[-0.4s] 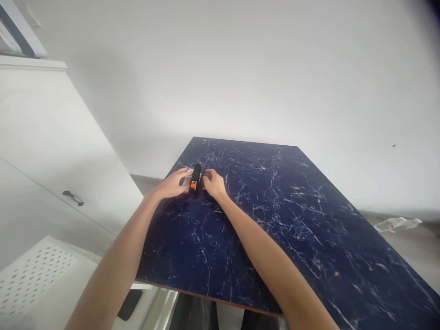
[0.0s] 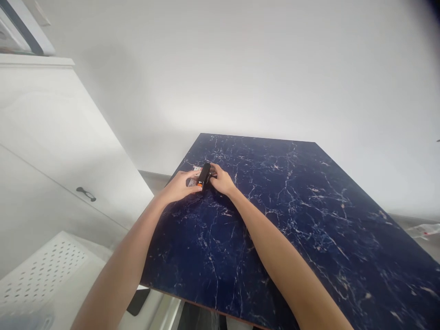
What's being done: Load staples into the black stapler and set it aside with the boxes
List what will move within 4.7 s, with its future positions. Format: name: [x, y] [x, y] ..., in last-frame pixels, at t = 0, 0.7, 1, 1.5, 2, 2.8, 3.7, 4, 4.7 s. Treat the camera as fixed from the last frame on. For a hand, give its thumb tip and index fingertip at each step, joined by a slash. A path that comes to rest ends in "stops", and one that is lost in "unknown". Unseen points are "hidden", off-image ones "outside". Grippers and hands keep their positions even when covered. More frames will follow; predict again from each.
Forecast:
flat red and white staple box: [192, 182] [193, 182] [191, 183] [194, 183] [194, 183] hidden [184, 176] [185, 177] hidden
left hand: [202, 187]/[204, 172] [200, 186]/[204, 176] [195, 186]/[202, 181] [203, 187]/[205, 174] [203, 188]/[204, 175] [203, 187]/[204, 177] [187, 183]/[186, 174] [189, 180]/[189, 172] [208, 184]/[205, 171]
right hand: [212, 180]/[208, 164] [218, 181]/[215, 177] [224, 181]/[222, 177] [232, 181]/[226, 178] [238, 170]/[235, 169] [219, 184]/[216, 184] [221, 176]/[221, 173] [233, 186]/[231, 181] [243, 207]/[238, 203]

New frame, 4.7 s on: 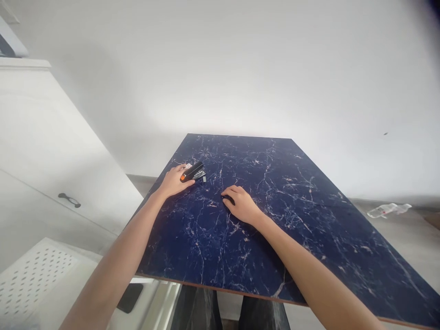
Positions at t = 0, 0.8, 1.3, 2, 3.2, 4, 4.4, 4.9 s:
black stapler with orange button: [192, 172] [191, 172] [193, 172] [201, 179] [236, 201] [237, 199] [235, 200] [230, 195]
small white patterned staple box: [188, 166] [185, 168] hidden hidden [227, 191] [229, 187] stops
flat red and white staple box: hidden hidden hidden hidden [221, 207] [225, 205] [227, 206] [211, 192]
left hand: [194, 181]/[191, 169] [191, 179]/[185, 164] [194, 182]/[191, 173] [202, 189]/[201, 178] [223, 218]/[227, 193] [235, 212]/[234, 193] [237, 219]/[238, 191] [216, 199]/[218, 192]
right hand: [225, 198]/[221, 195] [226, 203]/[221, 199] [226, 203]/[221, 198] [229, 200]/[225, 193] [243, 208]/[243, 202] [246, 208]/[244, 201] [244, 205]/[242, 198] [244, 203]/[245, 201]

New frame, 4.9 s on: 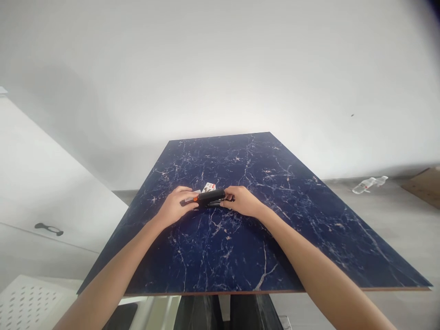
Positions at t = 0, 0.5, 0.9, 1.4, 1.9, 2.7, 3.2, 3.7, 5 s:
black stapler with orange button: [210, 197] [210, 198] [200, 196] stops
silver strip of staples: [177, 189] [177, 189] [232, 205] [230, 195] [220, 200] [216, 202] hidden hidden hidden
left hand: [196, 203]/[198, 195] [195, 203]/[198, 197] [187, 200]/[188, 191] [188, 200]/[189, 191] [188, 200]/[191, 192] [188, 201]/[191, 192] [188, 201]/[191, 192] [188, 201]/[191, 192] [189, 205]/[193, 191]
right hand: [223, 202]/[225, 200] [239, 202]/[238, 199] [232, 205]/[231, 202] [228, 198]/[231, 196] [224, 204]/[228, 202] [226, 203]/[225, 201] [226, 204]/[222, 204] [227, 205]/[224, 206] [226, 215]/[226, 212]

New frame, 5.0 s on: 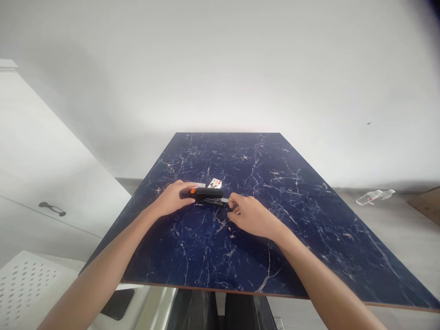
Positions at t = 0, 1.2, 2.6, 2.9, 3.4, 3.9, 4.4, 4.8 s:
black stapler with orange button: [208, 194] [221, 198] [223, 193] [223, 193] [222, 192] [222, 193] [228, 191] [232, 189]
flat red and white staple box: [199, 185] [196, 187] [210, 203] [211, 204] [210, 204] [211, 205] [218, 202] [223, 201]
left hand: [194, 199]/[199, 185] [198, 188]/[205, 178] [210, 219]/[222, 186] [208, 218]/[221, 184] [208, 218]/[220, 186] [209, 218]/[221, 187] [219, 216]/[223, 181] [223, 215]/[225, 180]
right hand: [232, 213]/[233, 210] [232, 202]/[236, 200] [217, 214]/[226, 198] [219, 213]/[227, 198] [219, 212]/[227, 199] [220, 212]/[227, 199] [226, 206]/[231, 187] [231, 203]/[233, 180]

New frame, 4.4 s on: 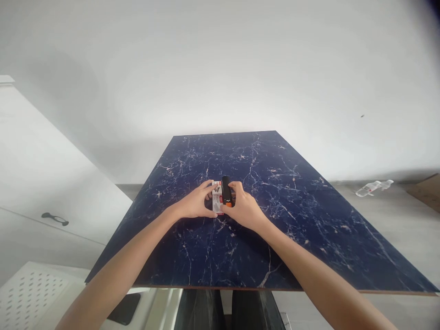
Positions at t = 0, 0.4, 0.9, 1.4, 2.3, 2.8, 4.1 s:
black stapler with orange button: [226, 191] [231, 189] [231, 188] [274, 176] [297, 172] [292, 172] [294, 169]
small white patterned staple box: [217, 186] [220, 186] [221, 186] [262, 176] [280, 174] stops
flat red and white staple box: [217, 203] [222, 201] [223, 200] [265, 187] [288, 189] [288, 189] hidden
flat red and white staple box: hidden hidden hidden hidden [342, 276] [297, 264] [285, 182]
left hand: [219, 216]/[222, 182] [223, 215]/[223, 180] [224, 214]/[223, 182] [271, 201]/[265, 171] [282, 192]/[278, 197] [307, 287]/[304, 246] [294, 196]/[286, 173]
right hand: [225, 206]/[229, 187] [230, 203]/[231, 180] [232, 202]/[232, 179] [275, 186]/[276, 170] [292, 169]/[294, 169] [290, 172]/[293, 170] [294, 171]/[291, 176]

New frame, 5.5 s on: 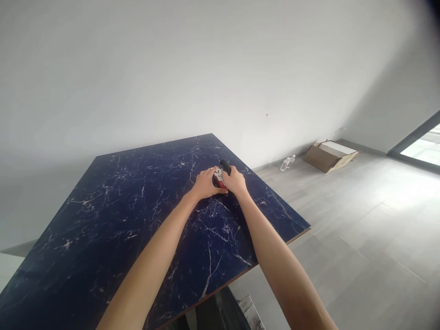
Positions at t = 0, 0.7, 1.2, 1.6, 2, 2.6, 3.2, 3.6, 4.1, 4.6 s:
black stapler with orange button: [225, 168] [227, 169] [225, 168] [225, 167] [229, 166] [208, 173] [88, 211] [79, 220] [84, 223] [84, 222]
small white patterned staple box: [217, 171] [217, 171] [217, 169] [218, 170] [220, 168] [198, 175] [74, 214] [73, 216] [73, 214] [74, 212]
flat red and white staple box: [220, 180] [221, 179] [220, 178] [220, 179] [223, 177] [200, 183] [68, 230] [64, 236] [49, 237] [51, 233]
left hand: [227, 192]/[219, 167] [227, 191]/[219, 168] [225, 191]/[218, 167] [226, 190]/[219, 168] [228, 189]/[221, 166] [205, 194]/[197, 169] [76, 243]/[72, 206] [68, 251]/[76, 216] [60, 250]/[66, 217] [57, 245]/[71, 223]
right hand: [225, 173]/[226, 171] [225, 178]/[227, 169] [225, 176]/[227, 169] [227, 170]/[227, 169] [229, 171]/[231, 166] [209, 179]/[209, 175] [84, 224]/[93, 214] [86, 226]/[85, 221] [103, 217]/[95, 207] [103, 217]/[93, 211]

